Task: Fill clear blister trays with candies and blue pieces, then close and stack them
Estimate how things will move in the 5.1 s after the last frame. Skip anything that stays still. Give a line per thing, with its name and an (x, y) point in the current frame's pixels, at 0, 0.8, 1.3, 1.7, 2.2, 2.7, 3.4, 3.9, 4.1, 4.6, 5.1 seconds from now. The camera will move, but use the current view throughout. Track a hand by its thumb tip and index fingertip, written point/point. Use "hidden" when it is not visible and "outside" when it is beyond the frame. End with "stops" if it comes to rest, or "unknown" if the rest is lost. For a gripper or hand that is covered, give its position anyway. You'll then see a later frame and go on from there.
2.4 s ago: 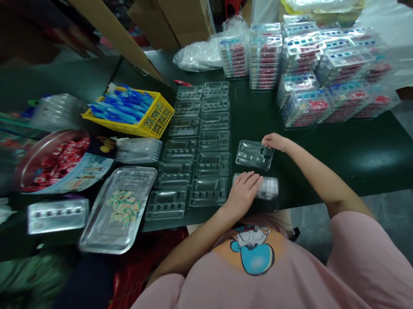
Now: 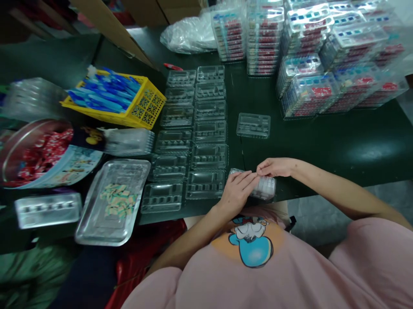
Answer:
stack of nested clear blister trays: (254, 185) (254, 192) (256, 196) (255, 192) (256, 193) (256, 196) (256, 205) (255, 200) (254, 196) (256, 196) (255, 212)
clear blister tray: (254, 125) (254, 125) (254, 125) (254, 125) (254, 125) (254, 125) (254, 125) (260, 105) (260, 100) stops
clear blister tray: hidden hidden (250, 156) (248, 152) (252, 141) (252, 141) (252, 141) (256, 124) (256, 120) stops
clear blister tray: hidden hidden hidden hidden hidden hidden (249, 171) (251, 147) (251, 143) stops
left hand: (250, 186)/(261, 179) (248, 196)/(259, 188) (254, 201)/(263, 193) (253, 198)/(263, 189) (252, 197)/(263, 189) (254, 201)/(264, 193) (251, 208)/(263, 199) (251, 203)/(262, 194) (251, 197)/(261, 190) (253, 202)/(264, 194) (253, 214)/(263, 204)
right hand: (257, 176)/(261, 177) (256, 184)/(259, 184) (259, 145)/(260, 150) (259, 168)/(255, 157) (260, 172)/(260, 173) (261, 191)/(263, 190) (256, 172)/(253, 163) (257, 161)/(251, 150) (255, 160)/(252, 154) (261, 191)/(264, 191) (259, 165)/(260, 167)

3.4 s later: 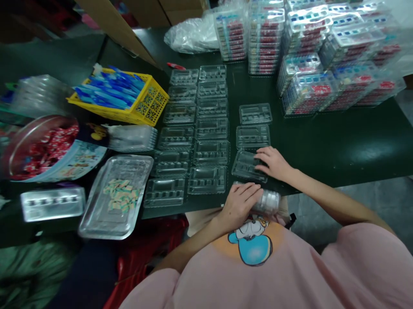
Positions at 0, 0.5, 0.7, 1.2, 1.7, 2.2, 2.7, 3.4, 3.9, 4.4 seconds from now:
stack of nested clear blister trays: (257, 197) (257, 193) (256, 189) (257, 189) (257, 205) (255, 201) (253, 213) (245, 223) (246, 236) (240, 203)
clear blister tray: (256, 114) (262, 102) (262, 98) stops
clear blister tray: (253, 136) (257, 121) (256, 117) stops
clear blister tray: (250, 167) (252, 144) (252, 140) stops
clear blister tray: hidden hidden hidden hidden (254, 172) (246, 166) stops
clear blister tray: hidden hidden hidden hidden hidden hidden hidden hidden (243, 196) (253, 75)
left hand: (253, 201)/(264, 192) (253, 196)/(263, 187) (252, 190)/(262, 183) (255, 195)/(265, 187) (254, 207)/(264, 197) (254, 208)/(262, 197) (253, 221)/(263, 211) (245, 235)/(252, 219) (244, 244)/(253, 233) (235, 196)/(248, 191)
right hand: (257, 167)/(254, 158) (258, 157)/(252, 147) (256, 155)/(254, 150) (262, 184)/(265, 185) (260, 160)/(261, 163) (262, 195)/(263, 195) (260, 208)/(261, 207) (247, 217)/(251, 215) (260, 197)/(265, 196) (267, 58)/(266, 69)

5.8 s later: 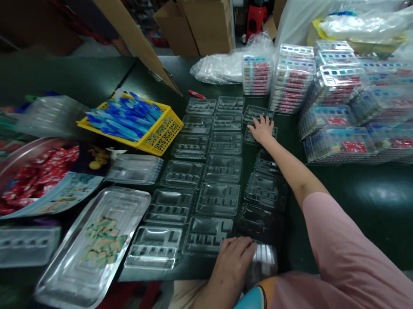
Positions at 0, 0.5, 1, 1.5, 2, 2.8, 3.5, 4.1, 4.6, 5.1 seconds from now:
stack of nested clear blister trays: (252, 260) (254, 268) (253, 276) (252, 274) (258, 294) outside outside outside outside outside
clear blister tray: (258, 114) (258, 114) (270, 121) (262, 119) stops
clear blister tray: hidden hidden hidden hidden hidden hidden hidden hidden (330, 260) (308, 238)
left hand: (248, 256)/(259, 248) (247, 261)/(261, 255) (245, 269)/(260, 260) (245, 267)/(258, 258) (251, 285)/(266, 277) outside/(272, 305) outside outside outside outside
right hand: (249, 125)/(253, 119) (277, 158)/(280, 147) (277, 124)/(279, 120) (269, 128)/(273, 119) (273, 175)/(280, 160) (272, 201)/(277, 182) outside outside (355, 265)/(355, 264) (325, 214)/(321, 214)

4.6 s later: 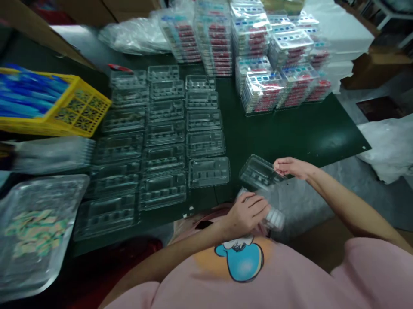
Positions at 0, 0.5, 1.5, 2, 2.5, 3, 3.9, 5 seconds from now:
stack of nested clear blister trays: (261, 211) (265, 201) (268, 196) (269, 209) (262, 203) (256, 182) (261, 194) (257, 195)
clear blister tray: (261, 173) (252, 170) (252, 167) (252, 167) (252, 167) (252, 167) (252, 168) (253, 171)
clear blister tray: hidden hidden hidden (265, 135) (250, 137) (249, 148) stops
left hand: (264, 213)/(271, 208) (265, 206)/(272, 196) (268, 203)/(279, 196) (268, 211)/(276, 203) (269, 204)/(268, 195) (258, 181)/(261, 175) (261, 196)/(267, 188) (257, 199)/(264, 189)
right hand: (274, 167)/(278, 170) (260, 147)/(258, 149) (276, 191)/(276, 194) (278, 136)/(281, 140) (254, 126)/(252, 128) (254, 136)/(250, 135) (271, 178)/(267, 165) (253, 107)/(252, 111)

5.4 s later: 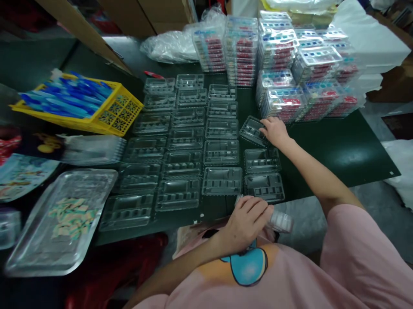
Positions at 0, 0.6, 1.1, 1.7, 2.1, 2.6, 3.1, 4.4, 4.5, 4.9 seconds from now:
stack of nested clear blister trays: (265, 215) (270, 216) (277, 214) (302, 226) (294, 215) (287, 210) (292, 213) (305, 230) (306, 230) (308, 213)
left hand: (267, 220)/(274, 209) (270, 219)/(279, 210) (275, 216)/(285, 207) (305, 229)/(311, 222) (294, 219)/(301, 210) (289, 217)/(292, 204) (286, 213)/(299, 208) (303, 228)/(313, 223) (304, 228)/(314, 223) (303, 213)/(317, 210)
right hand: (260, 130)/(260, 123) (264, 144)/(258, 133) (275, 170)/(271, 170) (312, 206)/(306, 207) (281, 113)/(290, 92) (277, 109)/(284, 91) (305, 207)/(302, 208) (310, 159)/(308, 160) (310, 156)/(308, 158) (310, 173)/(307, 176)

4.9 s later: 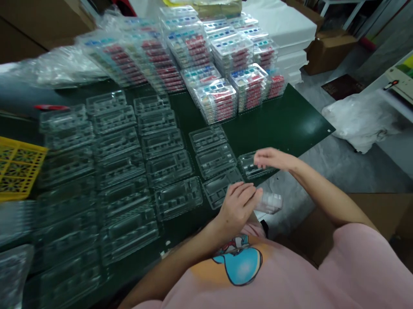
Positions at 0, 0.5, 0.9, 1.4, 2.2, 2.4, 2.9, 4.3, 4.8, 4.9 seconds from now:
stack of nested clear blister trays: (256, 199) (252, 188) (252, 200) (248, 188) (260, 196) (268, 208) (267, 198) (265, 182) (257, 168) (256, 166)
clear blister tray: hidden hidden (258, 127) (247, 141) stops
clear blister tray: hidden hidden hidden hidden hidden (287, 154) (293, 138) (287, 139) stops
clear blister tray: hidden hidden hidden hidden hidden hidden hidden (283, 106) (270, 118) (270, 118)
left hand: (252, 201)/(263, 193) (250, 199)/(261, 191) (249, 203)/(259, 195) (243, 189)/(252, 179) (259, 204)/(267, 196) (265, 208)/(273, 202) (263, 199)/(272, 193) (260, 184)/(268, 179) (254, 171)/(262, 164) (252, 168)/(260, 161)
right hand: (255, 160)/(257, 164) (263, 175)/(268, 178) (266, 116)/(268, 120) (246, 123)/(244, 124) (268, 184)/(271, 189) (299, 144)/(300, 150) (296, 132)/(298, 132) (291, 96)/(294, 101) (272, 105)/(272, 105) (268, 115)/(266, 110)

